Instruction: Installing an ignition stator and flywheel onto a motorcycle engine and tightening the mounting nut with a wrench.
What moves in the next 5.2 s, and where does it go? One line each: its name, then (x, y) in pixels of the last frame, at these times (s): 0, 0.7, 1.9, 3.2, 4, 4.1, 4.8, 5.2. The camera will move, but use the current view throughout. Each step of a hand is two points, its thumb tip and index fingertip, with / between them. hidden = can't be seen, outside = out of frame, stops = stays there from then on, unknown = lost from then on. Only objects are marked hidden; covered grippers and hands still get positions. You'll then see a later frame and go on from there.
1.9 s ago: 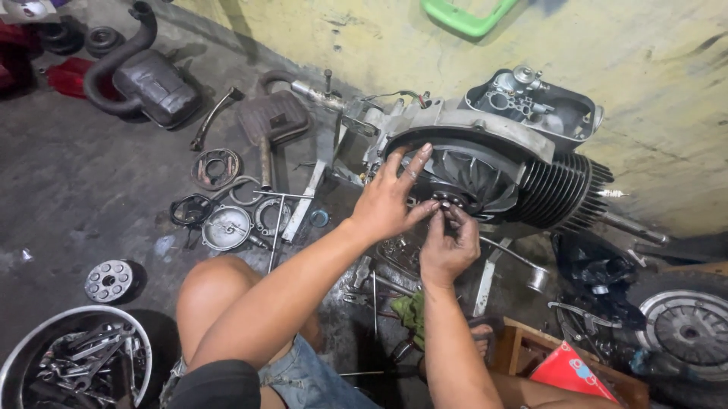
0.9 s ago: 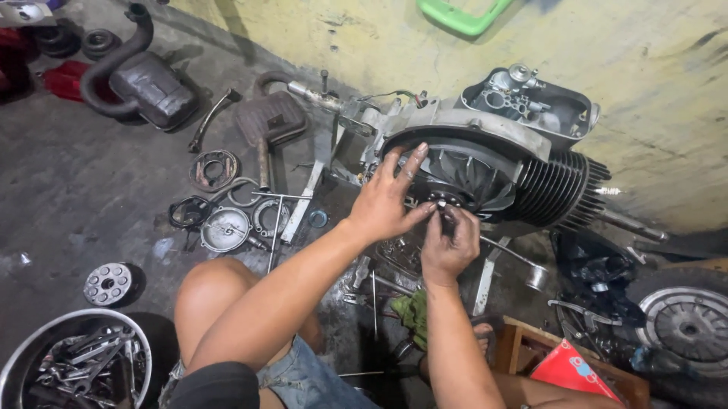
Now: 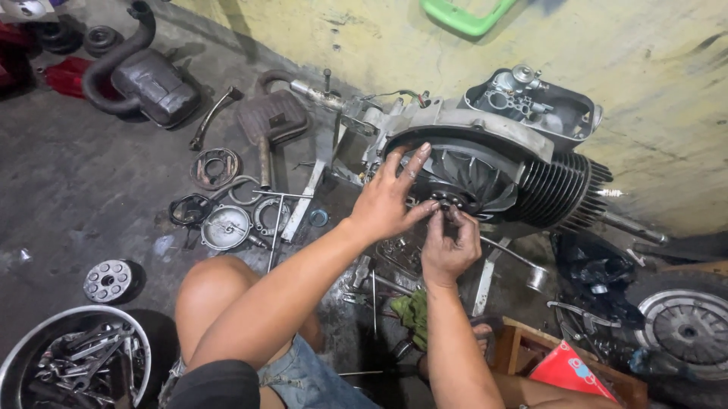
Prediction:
right hand: (440, 210)/(447, 213) (437, 209)/(446, 214) (439, 210)/(446, 215) (434, 209)/(444, 216) (446, 204)/(434, 214) (451, 205)/(436, 212) (460, 208)/(444, 212) (461, 207)/(445, 211)

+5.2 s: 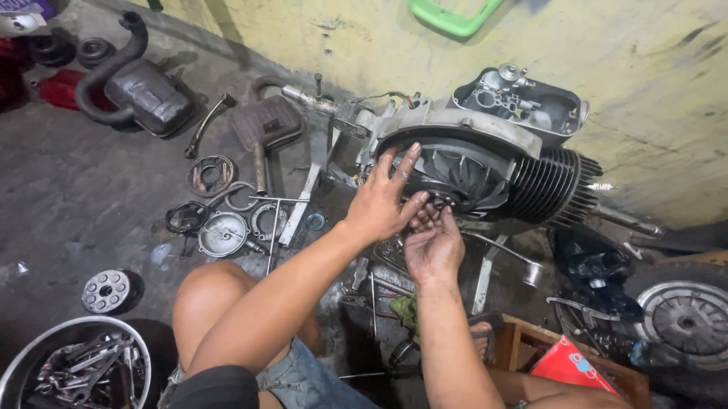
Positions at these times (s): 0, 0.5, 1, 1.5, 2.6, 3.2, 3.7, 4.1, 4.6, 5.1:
right hand: (454, 203)/(439, 207) (446, 203)/(434, 207) (434, 207)/(442, 209) (438, 209)/(441, 209) (438, 209)/(440, 213) (426, 205)/(438, 210) (436, 200)/(435, 211) (445, 200)/(437, 209) (440, 206)/(429, 215) (435, 201)/(434, 213)

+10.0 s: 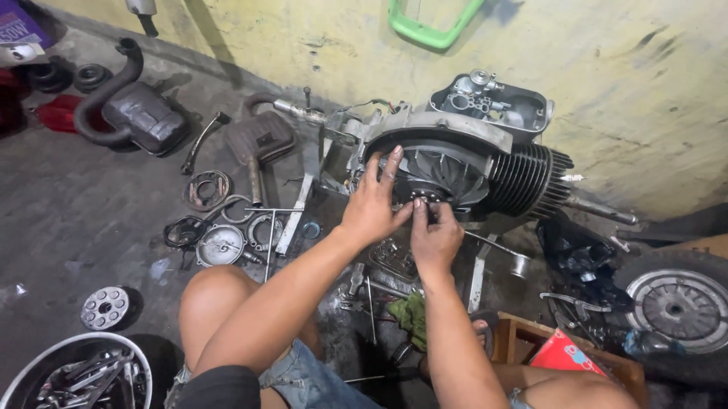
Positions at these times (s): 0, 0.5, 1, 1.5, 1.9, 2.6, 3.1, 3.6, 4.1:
red plastic parts packet: (565, 357) (565, 357) (565, 357) (565, 357) (565, 357) (565, 357) (565, 357) (565, 357) outside
left hand: (409, 208)/(397, 150) (407, 208)/(397, 150) (406, 208)/(398, 150) (407, 208)/(396, 149) (413, 207)/(394, 151) (421, 214)/(421, 174) (475, 264)/(500, 231) (557, 307)/(552, 288) (526, 396)/(504, 374)
right hand: (417, 203)/(424, 211) (418, 204)/(425, 211) (417, 203)/(426, 210) (414, 203)/(424, 212) (418, 202)/(423, 212) (426, 212)/(426, 216) (488, 248)/(487, 246) (560, 351)/(565, 353) outside

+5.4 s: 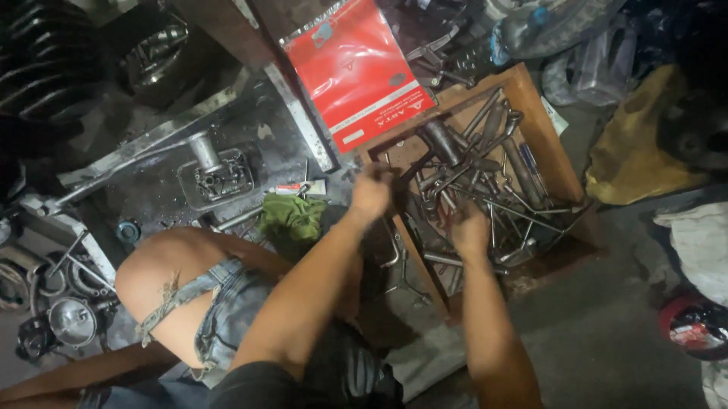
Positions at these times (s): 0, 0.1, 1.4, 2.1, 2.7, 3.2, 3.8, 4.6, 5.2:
long bent socket wrench: (455, 176) (455, 176) (411, 172) (362, 166) (89, 205) (148, 188) (184, 184) (175, 200) (170, 203)
left hand: (387, 172)/(384, 165) (395, 185)/(394, 179) (383, 166)/(381, 180) (310, 125)/(323, 138) outside outside/(14, 221) (2, 225)/(65, 205) outside/(15, 209) outside/(47, 193)
right hand: (460, 212)/(460, 205) (456, 213)/(459, 209) (386, 184)/(408, 157) (351, 189)/(351, 192) (86, 249)/(64, 237) (64, 287)/(78, 268) (94, 266)/(109, 249) (50, 271)/(58, 253) (70, 270)/(79, 253)

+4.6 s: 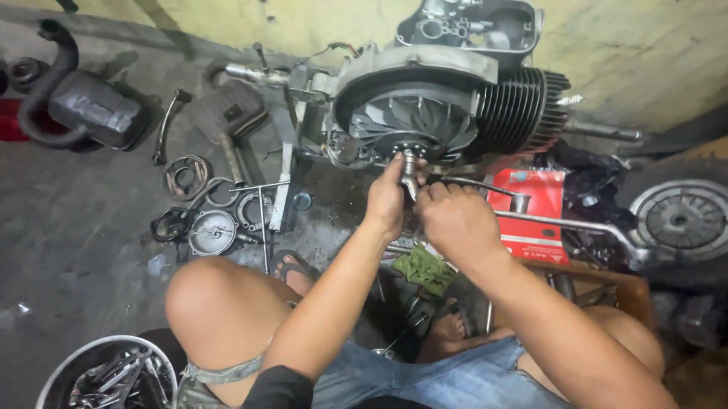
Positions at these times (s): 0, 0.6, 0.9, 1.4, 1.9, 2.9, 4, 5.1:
long bent socket wrench: (526, 218) (487, 216) (482, 222) (480, 218) (415, 186) (353, 209) (303, 149) (504, 192)
finned flywheel: (412, 127) (412, 127) (412, 127) (412, 127) (418, 125) (409, 121) (403, 109) (400, 121)
left hand: (399, 157)/(419, 164) (395, 153)/(414, 164) (399, 154)/(418, 167) (373, 142)/(353, 143) (385, 146)/(363, 106) (355, 133)/(351, 123) (242, 61)/(282, 79) (357, 130)/(385, 113)
right hand: (430, 205)/(431, 199) (413, 210)/(422, 204) (410, 207)/(421, 205) (408, 193)/(417, 192) (388, 193)/(399, 185) (337, 232)/(341, 212) (325, 177)/(311, 167) (475, 201)/(472, 184)

